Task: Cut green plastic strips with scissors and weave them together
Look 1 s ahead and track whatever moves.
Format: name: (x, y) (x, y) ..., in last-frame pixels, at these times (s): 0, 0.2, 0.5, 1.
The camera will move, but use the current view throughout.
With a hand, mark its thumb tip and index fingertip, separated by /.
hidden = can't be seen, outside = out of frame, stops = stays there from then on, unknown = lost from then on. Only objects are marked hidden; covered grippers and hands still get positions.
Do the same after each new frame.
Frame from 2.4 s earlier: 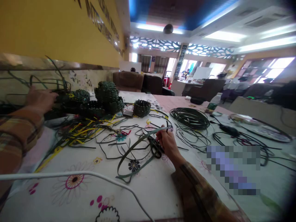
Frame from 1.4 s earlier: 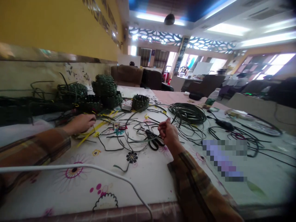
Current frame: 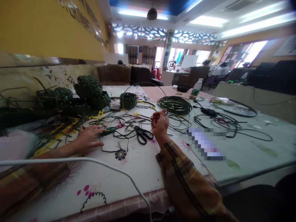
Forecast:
left hand: (103, 142)/(105, 131) (95, 139)/(99, 131) (107, 138)/(113, 132) (115, 128)/(116, 124)
right hand: (167, 107)/(155, 114) (168, 106)/(156, 114) (171, 107)/(159, 114) (160, 108)/(148, 116)

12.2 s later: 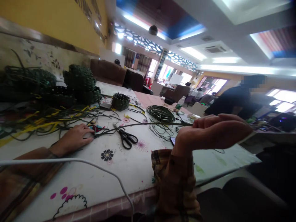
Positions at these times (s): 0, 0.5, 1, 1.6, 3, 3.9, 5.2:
long green plastic strip: (150, 124) (146, 113) (142, 101) (143, 149) (113, 113) (48, 109) (24, 116)
left hand: (92, 136)/(92, 131) (97, 142)/(98, 140) (99, 147)/(102, 146) (101, 144)/(99, 138) (90, 122)/(88, 124) unknown

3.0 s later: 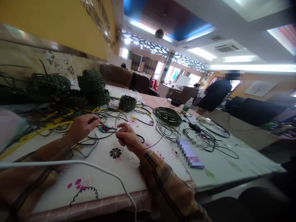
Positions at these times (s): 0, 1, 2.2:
long green plastic strip: (121, 113) (65, 109) (46, 115)
black-handled scissors: (139, 138) (139, 138) (132, 135)
right hand: (116, 135)/(118, 127) (106, 146)/(106, 147) (135, 140)/(133, 133)

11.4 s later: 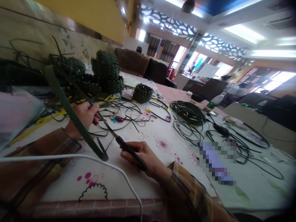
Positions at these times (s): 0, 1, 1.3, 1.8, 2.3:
long green plastic strip: (58, 89) (49, 83) (92, 78) (34, 90) (77, 81)
left hand: (98, 106)/(99, 111) (98, 105)/(98, 110) (95, 103)/(95, 107) (99, 106)/(100, 109) (95, 101)/(94, 106)

